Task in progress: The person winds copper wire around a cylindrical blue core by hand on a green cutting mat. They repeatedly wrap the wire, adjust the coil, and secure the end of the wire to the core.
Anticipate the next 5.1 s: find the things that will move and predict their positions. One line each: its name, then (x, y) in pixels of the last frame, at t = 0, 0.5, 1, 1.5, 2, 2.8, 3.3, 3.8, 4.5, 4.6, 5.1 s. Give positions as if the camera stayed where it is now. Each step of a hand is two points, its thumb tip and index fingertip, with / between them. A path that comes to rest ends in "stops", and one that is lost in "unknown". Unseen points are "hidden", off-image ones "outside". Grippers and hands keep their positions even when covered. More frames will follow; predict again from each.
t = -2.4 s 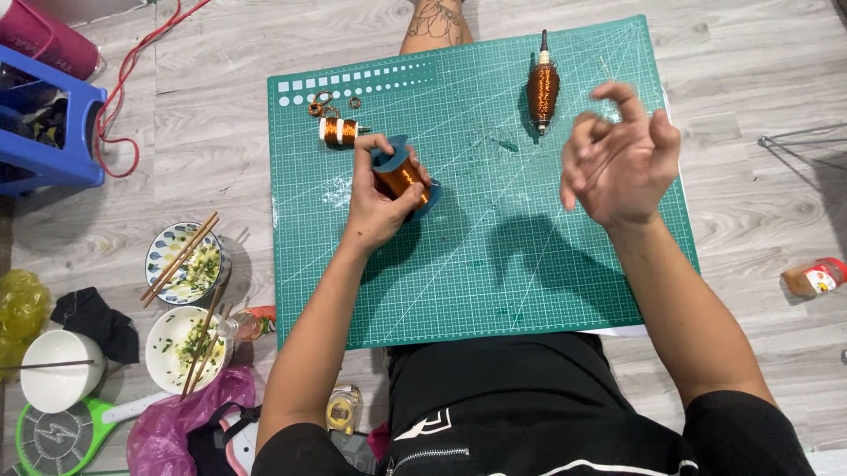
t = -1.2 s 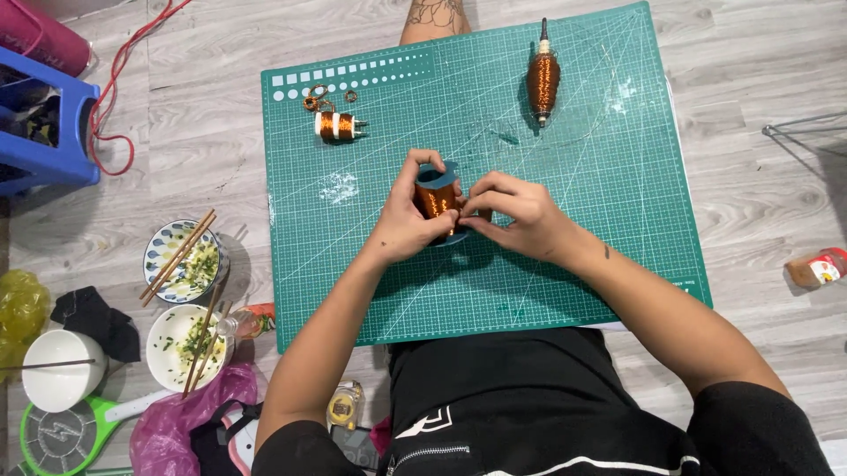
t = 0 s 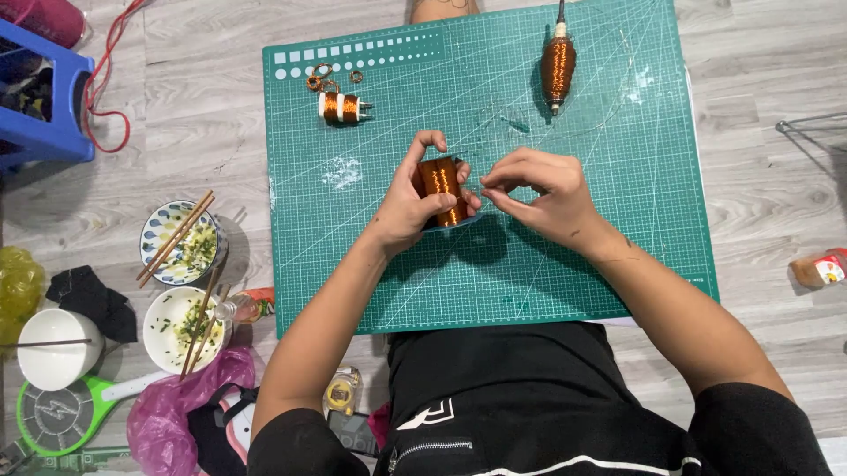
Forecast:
blue spool wound with copper wire: (443, 192) (442, 191) (446, 191) (438, 184) (424, 179) (415, 176) (401, 177) (387, 171) (393, 179) (388, 176) (440, 194)
left hand: (457, 197)/(440, 145) (456, 196)/(442, 146) (458, 201)/(448, 149) (449, 194)/(437, 143) (440, 189)/(423, 137) (436, 187)/(415, 136) (428, 186)/(403, 137) (419, 191)/(391, 134) (418, 197)/(409, 143) (411, 194)/(400, 140) (460, 213)/(458, 157)
right hand: (489, 186)/(486, 181) (490, 188)/(488, 196) (494, 198)/(485, 188) (492, 194)/(485, 195) (505, 189)/(481, 207) (503, 164)/(482, 161) (546, 166)/(517, 173) (674, 195)/(655, 182) (760, 214)/(747, 199) (774, 220)/(759, 207) (604, 219)/(605, 190)

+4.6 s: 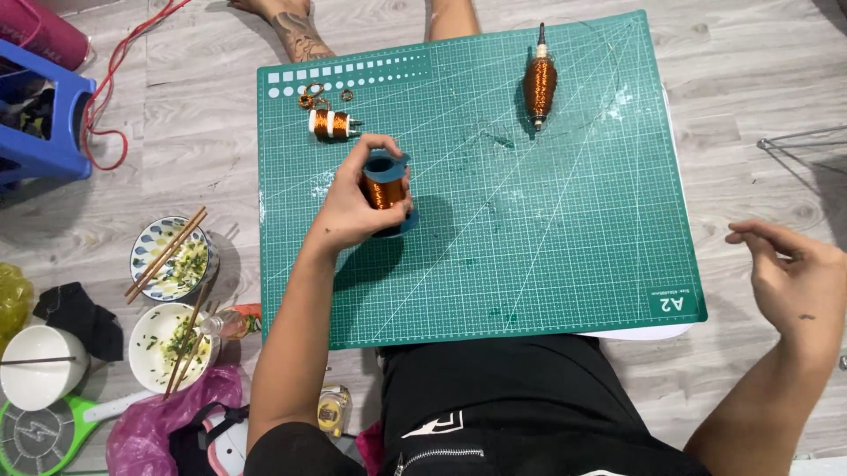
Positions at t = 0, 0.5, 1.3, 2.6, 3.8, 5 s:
blue spool wound with copper wire: (386, 190) (436, 209) (438, 214) stops
left hand: (408, 209)/(399, 157) (455, 228)/(454, 173) (457, 220)/(461, 178) (459, 226)/(466, 189) (460, 217)/(463, 179) (462, 215)/(462, 185)
right hand: (754, 240)/(739, 227) (593, 235)/(593, 207) (475, 216)/(466, 213) (481, 205)/(478, 205) (478, 221)/(478, 226) (480, 215)/(492, 223)

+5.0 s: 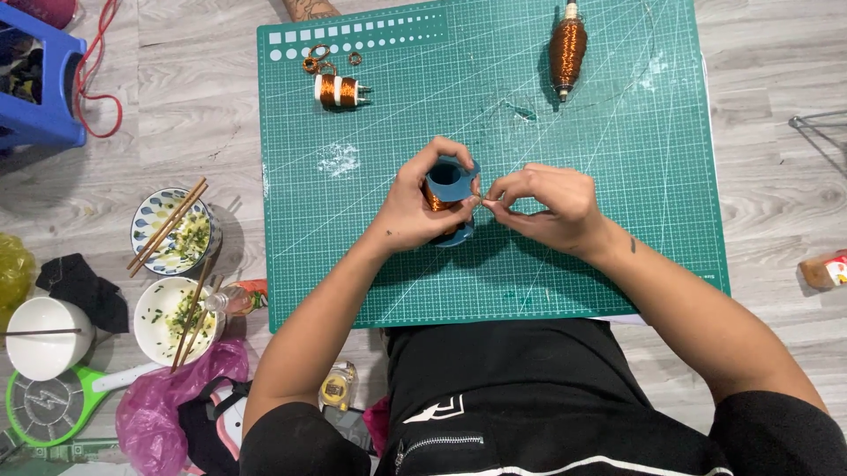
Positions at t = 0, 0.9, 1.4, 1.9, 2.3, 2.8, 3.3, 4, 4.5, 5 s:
right hand: (490, 196)/(504, 206) (492, 185)/(501, 183) (495, 181)/(496, 183) (491, 194)/(493, 199) (493, 190)/(493, 192) (495, 187)/(498, 192) (489, 192)/(489, 195) (495, 179)/(495, 182) (493, 183)/(494, 185) (497, 195)/(486, 189)

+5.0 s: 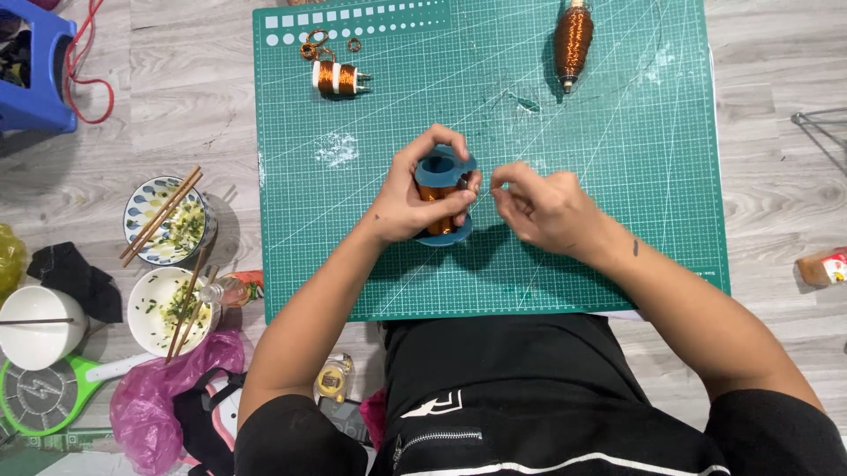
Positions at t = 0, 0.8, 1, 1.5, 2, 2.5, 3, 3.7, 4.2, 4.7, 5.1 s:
blue spool wound with copper wire: (442, 194) (436, 181) (438, 176) (433, 144) (440, 148) (441, 138) (440, 137) (453, 159) (494, 195) (498, 186) (566, 112)
left hand: (472, 191)/(469, 156) (464, 178)/(453, 127) (461, 181)/(452, 115) (442, 141)/(422, 94) (460, 163)/(429, 102) (456, 159)/(401, 79) (460, 165)/(450, 137) (465, 189)/(464, 126) (482, 225)/(508, 122) (506, 210)/(519, 88) (508, 165)/(506, 86)
right hand: (500, 189)/(488, 184) (528, 158)/(517, 156) (539, 147)/(529, 145) (548, 122)/(541, 119) (554, 122)/(547, 115) (562, 125)/(557, 115) (570, 121)/(565, 118) (527, 169)/(516, 125) (473, 217)/(481, 200) (482, 204)/(486, 165) (536, 126)/(566, 64)

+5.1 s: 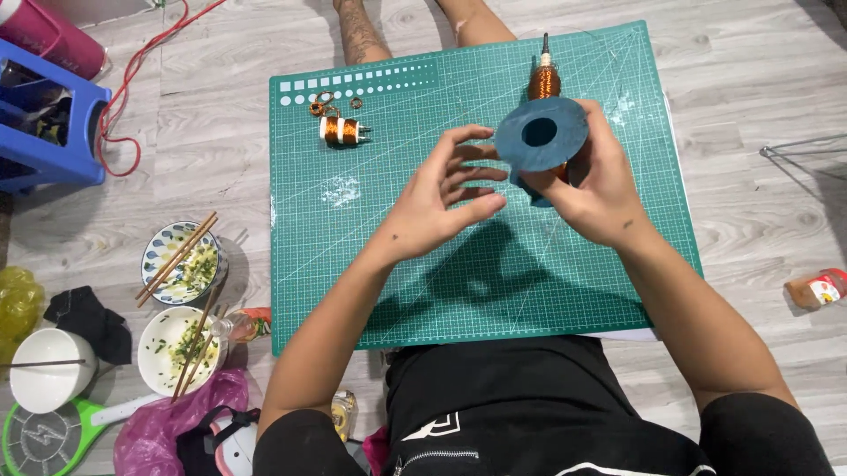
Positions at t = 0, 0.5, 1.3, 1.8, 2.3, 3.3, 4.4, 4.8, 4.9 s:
blue spool wound with copper wire: (544, 153) (528, 167) (514, 179) (521, 173) (520, 173) (541, 163) (655, 96) (652, 99) (608, 116)
left hand: (498, 196)/(494, 134) (494, 187)/(497, 181) (477, 187)/(472, 181) (478, 200)/(470, 177) (479, 202)/(470, 174) (450, 197)/(436, 163) (288, 185)/(270, 145) (189, 150)/(179, 128) (241, 128)/(233, 117)
right hand: (520, 165)/(541, 116) (509, 185)/(516, 162) (495, 199)/(506, 176) (497, 187)/(511, 173) (501, 189)/(509, 173) (522, 176)/(526, 155) (628, 88)/(643, 78) (626, 88)/(638, 80) (583, 115)/(596, 99)

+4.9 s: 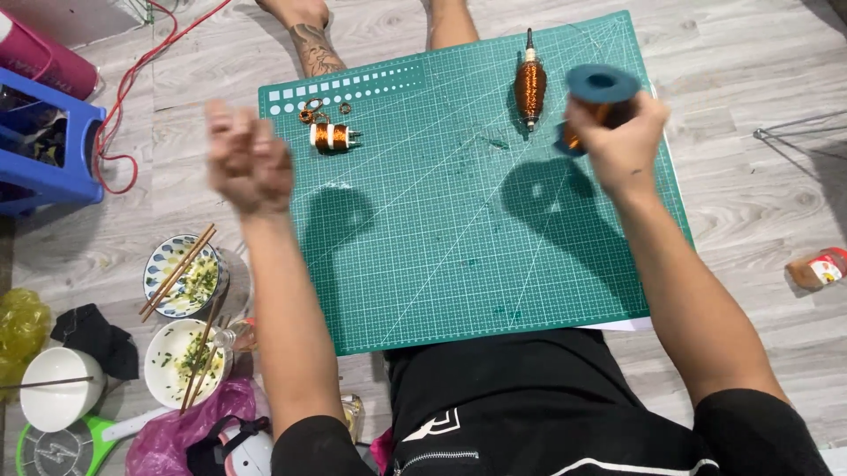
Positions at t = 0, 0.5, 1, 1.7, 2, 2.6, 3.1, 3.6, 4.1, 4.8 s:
blue spool wound with copper wire: (594, 108) (533, 159) (525, 161) (523, 164) (521, 162) (597, 102) (656, 83) (685, 79) (576, 146) (519, 219)
left hand: (229, 137)/(221, 127) (495, 182)/(501, 165) (471, 176)/(472, 166) (471, 184)/(470, 165) (472, 191)/(467, 169) (465, 192)/(445, 164) (432, 183)/(407, 151) (353, 163)/(333, 127) (428, 230)/(422, 215) (458, 195)/(470, 139)
right hand: (570, 109)/(582, 92) (503, 168)/(519, 152) (500, 170)/(518, 155) (494, 177)/(515, 163) (494, 172)/(514, 157) (575, 102)/(586, 88) (638, 68)/(648, 71) (677, 60)/(684, 64) (570, 150)/(556, 125) (512, 227)/(498, 229)

